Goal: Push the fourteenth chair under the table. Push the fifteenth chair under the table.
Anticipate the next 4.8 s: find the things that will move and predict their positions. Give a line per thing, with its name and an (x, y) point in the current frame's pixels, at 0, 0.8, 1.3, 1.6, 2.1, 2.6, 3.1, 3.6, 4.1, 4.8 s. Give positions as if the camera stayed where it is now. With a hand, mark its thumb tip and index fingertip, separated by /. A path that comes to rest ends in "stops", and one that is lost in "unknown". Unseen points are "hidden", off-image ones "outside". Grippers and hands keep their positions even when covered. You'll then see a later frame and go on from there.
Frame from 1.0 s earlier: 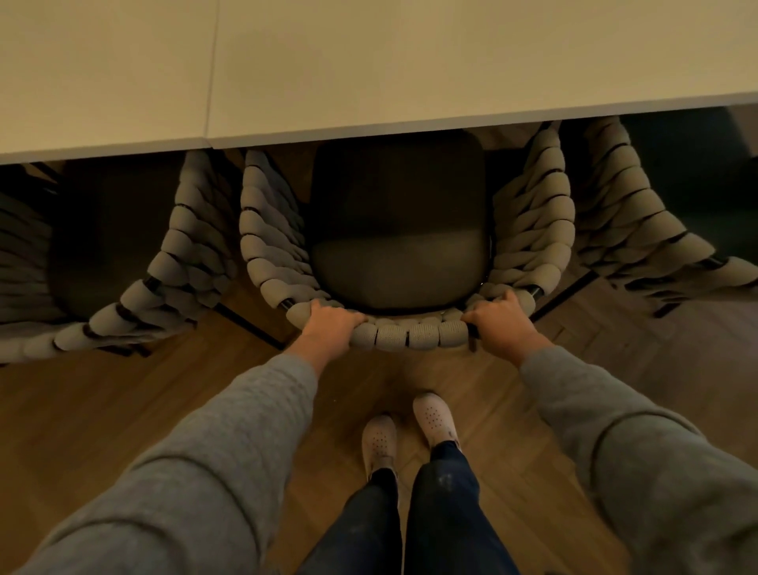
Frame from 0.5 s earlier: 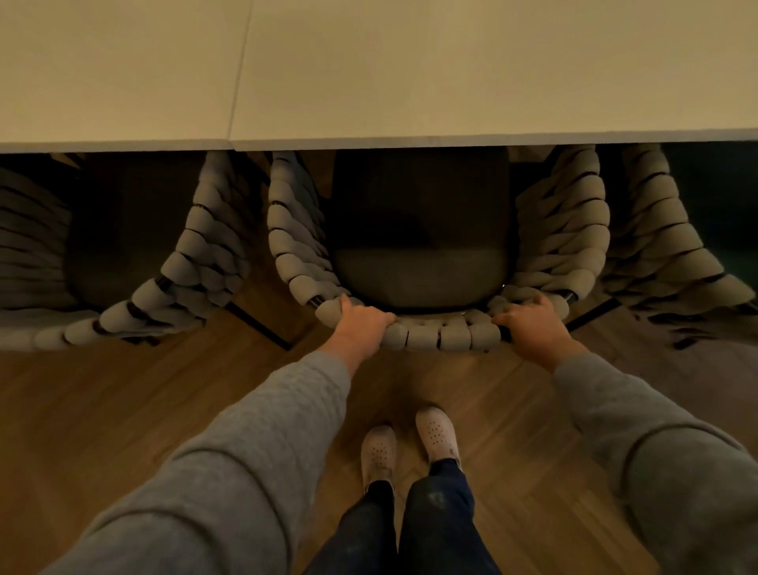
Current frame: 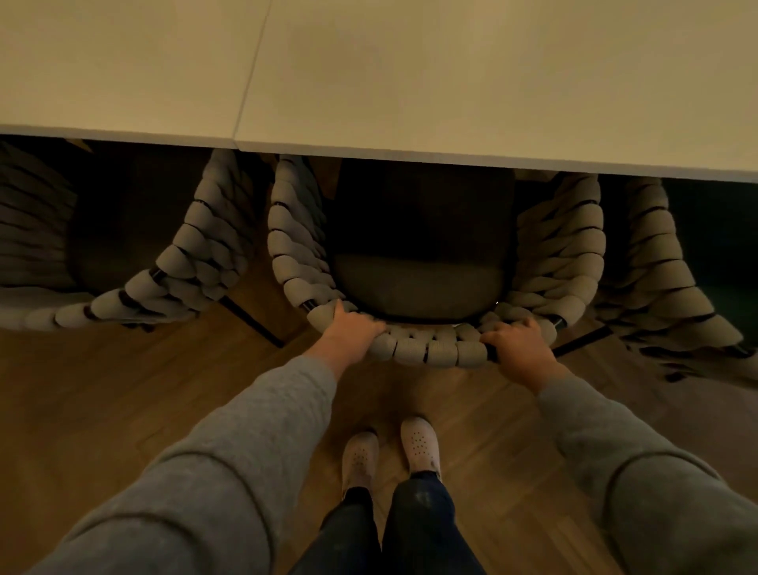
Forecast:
left hand: (361, 341)/(382, 325) (145, 363)/(137, 304) outside outside outside outside outside outside outside outside
right hand: (494, 351)/(480, 344) (194, 340)/(182, 284) outside outside outside outside outside outside outside outside

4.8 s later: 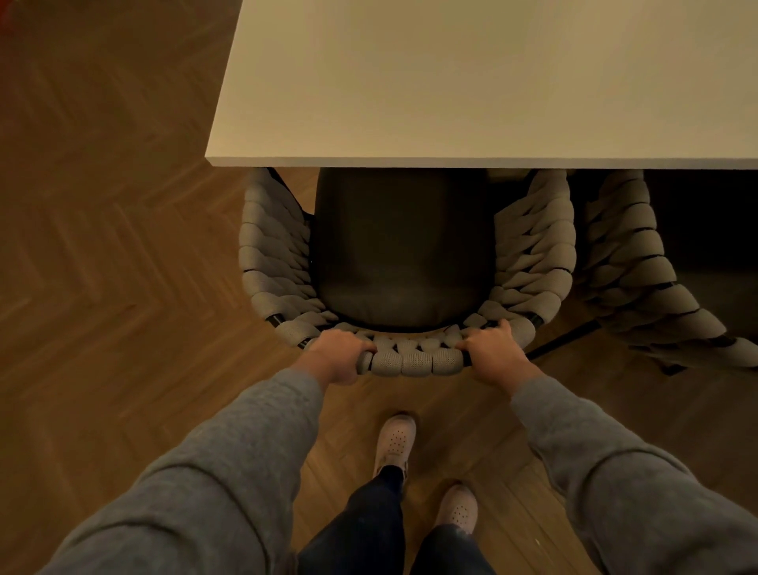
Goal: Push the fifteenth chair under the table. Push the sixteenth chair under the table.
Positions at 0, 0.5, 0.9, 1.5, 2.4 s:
grey woven chair with dark seat: (405, 267) (406, 267) (399, 263) (360, 266) (360, 266)
grey woven chair with dark seat: (683, 267) (683, 267) (683, 267) (683, 267) (706, 273)
left hand: (359, 362)/(377, 347) (366, 367)/(384, 349) (385, 395)/(386, 341) (679, 355)/(679, 298) (732, 359)/(724, 341)
right hand: (471, 355)/(457, 352) (477, 356)/(461, 350) (476, 362)/(449, 334) (728, 371)/(723, 296) outside

